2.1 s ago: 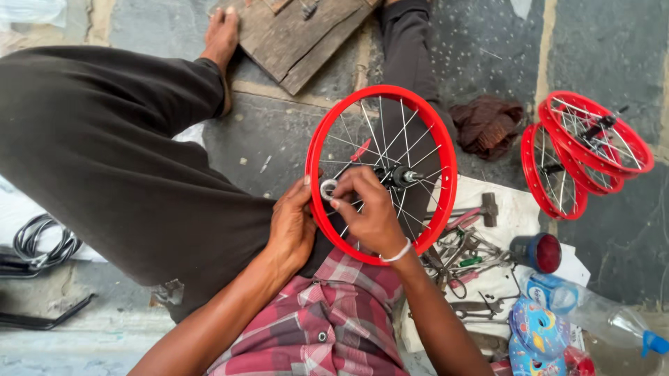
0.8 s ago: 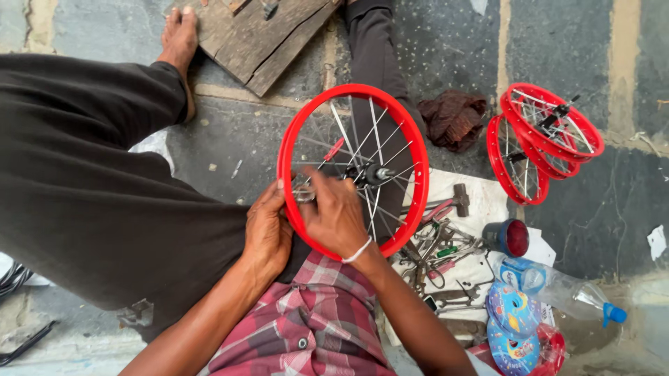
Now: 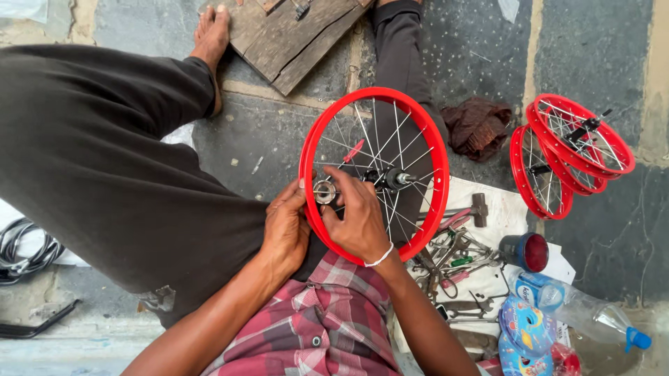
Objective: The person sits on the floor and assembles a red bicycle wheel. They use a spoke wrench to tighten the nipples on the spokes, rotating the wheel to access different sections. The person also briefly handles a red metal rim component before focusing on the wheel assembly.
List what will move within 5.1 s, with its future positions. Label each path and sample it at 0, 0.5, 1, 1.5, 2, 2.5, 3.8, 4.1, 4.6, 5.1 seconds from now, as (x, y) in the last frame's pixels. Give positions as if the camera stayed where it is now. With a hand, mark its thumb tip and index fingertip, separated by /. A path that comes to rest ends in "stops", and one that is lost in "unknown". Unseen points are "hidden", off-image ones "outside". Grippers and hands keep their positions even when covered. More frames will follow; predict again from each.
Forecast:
red spoked bicycle wheel: (374, 176) (377, 180) (362, 169) (374, 182) (374, 183) (376, 184) (373, 188) stops
round metal spoke wrench: (325, 192) (328, 195) (326, 188) (321, 179) (321, 179) (321, 181) (342, 183) (327, 179) (324, 179) (329, 176)
left hand: (303, 188)/(310, 176) (306, 189)/(313, 177) (290, 165)/(298, 152) (300, 179)/(303, 161) (301, 183)/(307, 181) (300, 182)/(307, 175) (296, 174)/(306, 182) stops
right hand: (326, 210)/(326, 169) (336, 203)/(330, 177) (326, 197)/(331, 188) (322, 185)/(321, 168) (324, 189)/(324, 178) (325, 189)/(324, 168) (338, 196)/(349, 178) (325, 186)/(327, 169) (324, 184)/(326, 168) (325, 169)/(332, 171)

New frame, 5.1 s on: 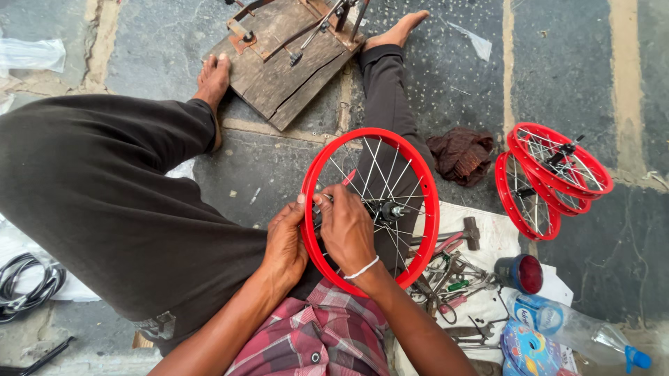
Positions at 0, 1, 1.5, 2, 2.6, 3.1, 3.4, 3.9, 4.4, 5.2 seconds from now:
red spoked bicycle wheel: (370, 213) (376, 214) (375, 217) (378, 219) (378, 220) (380, 223) (376, 212) (372, 209) stops
round metal spoke wrench: (325, 200) (328, 202) (329, 207) (332, 205) (334, 207) (335, 209) (330, 202) (343, 202) (319, 202) (325, 199)
left hand: (297, 198)/(307, 205) (303, 196)/(315, 201) (306, 201)/(317, 204) (309, 206)/(319, 208) (308, 207)/(320, 208) (313, 208)/(325, 209) (312, 201)/(324, 202) (304, 195)/(308, 201) (301, 204)/(307, 203) (307, 203)/(312, 201)
right hand: (321, 193)/(327, 195) (335, 209)/(334, 196) (333, 213)/(336, 192) (335, 217)/(336, 206) (339, 219)/(339, 209) (335, 220)/(336, 200) (337, 210)/(334, 187) (338, 211)/(345, 202) (327, 206)/(323, 190) (330, 205)/(332, 197)

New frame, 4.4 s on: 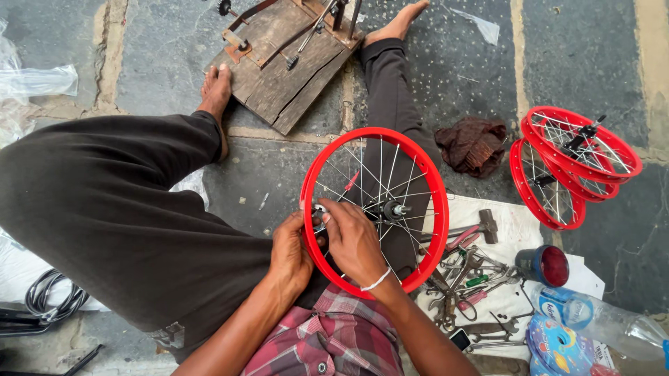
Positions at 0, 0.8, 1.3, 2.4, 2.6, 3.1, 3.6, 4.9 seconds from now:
round metal spoke wrench: (320, 211) (325, 207) (326, 210) (329, 212) (350, 224) (315, 224) (317, 221) (325, 218)
left hand: (304, 212)/(310, 211) (310, 211)/(315, 208) (310, 211)/(317, 210) (311, 180)/(323, 196) (302, 210)/(312, 220) (300, 218)/(310, 217) (305, 216)/(311, 218) (307, 215)/(317, 215)
right hand: (328, 214)/(324, 198) (331, 214)/(332, 204) (327, 215)/(333, 205) (329, 211)/(337, 209) (342, 231)/(352, 219) (325, 226)/(321, 214) (323, 219)/(321, 212) (329, 229)/(331, 214)

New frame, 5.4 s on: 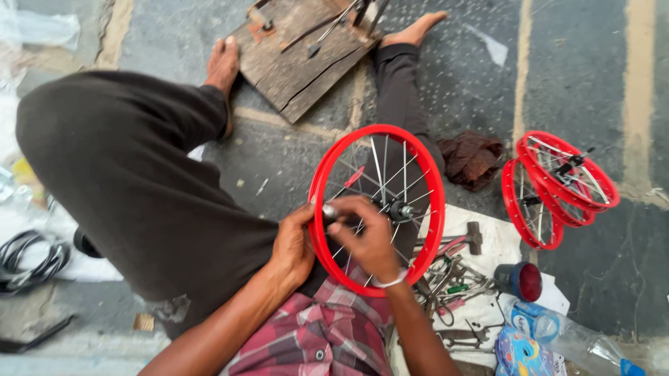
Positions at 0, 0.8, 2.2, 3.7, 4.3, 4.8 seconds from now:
round metal spoke wrench: (330, 211) (334, 208) (330, 198) (335, 203) (343, 196) (331, 200)
left hand: (313, 203)/(322, 201) (315, 202)/(324, 203) (306, 199)/(312, 204) (306, 176)/(322, 192) (306, 188)/(315, 199) (309, 190)/(321, 202)
right hand: (330, 228)/(336, 204) (337, 215)/(340, 193) (334, 203)/(333, 184) (331, 209)/(336, 198) (339, 205)/(343, 187) (336, 202)/(335, 193)

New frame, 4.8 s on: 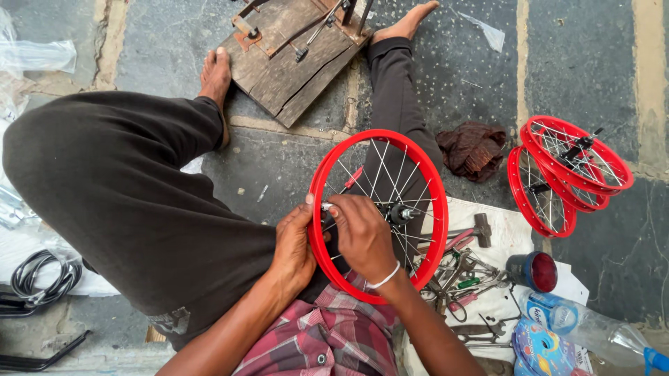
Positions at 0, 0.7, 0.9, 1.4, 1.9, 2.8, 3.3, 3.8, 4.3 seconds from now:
left hand: (308, 197)/(320, 208) (307, 199)/(318, 209) (308, 199)/(321, 206) (309, 201)/(324, 204) (312, 200)/(324, 202) (307, 168)/(317, 187) (309, 207)/(313, 204) (314, 209)/(323, 208) (315, 209)/(322, 207)

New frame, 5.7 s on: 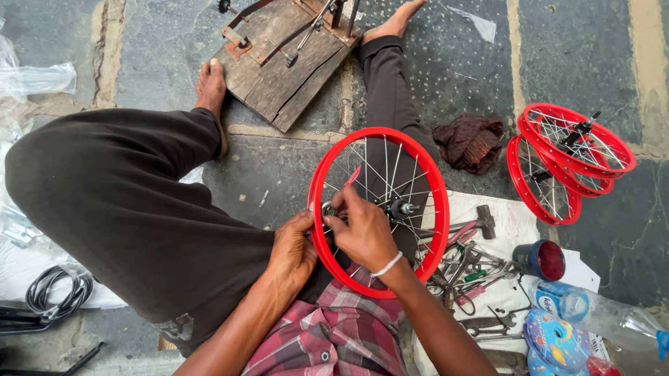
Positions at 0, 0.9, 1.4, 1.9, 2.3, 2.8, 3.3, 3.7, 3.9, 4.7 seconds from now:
round metal spoke wrench: (328, 211) (346, 215) (323, 212) (329, 216) (330, 212) (331, 215) (327, 220) (339, 203) (333, 199) (329, 201)
left hand: (311, 212)/(318, 211) (307, 206)/(311, 209) (306, 209)/(314, 211) (310, 207)/(319, 208) (313, 205)/(325, 207) (313, 206)/(322, 207) (306, 196)/(318, 203) (303, 192)/(311, 205) (306, 197)/(310, 204) (307, 198)/(315, 195)
right hand: (330, 216)/(337, 206) (341, 227)/(349, 217) (331, 219)/(330, 205) (328, 222)/(336, 204) (326, 222)/(328, 200) (332, 221)/(339, 204) (324, 232)/(327, 204) (335, 210)/(345, 203) (330, 204)/(333, 192) (334, 211)/(337, 195)

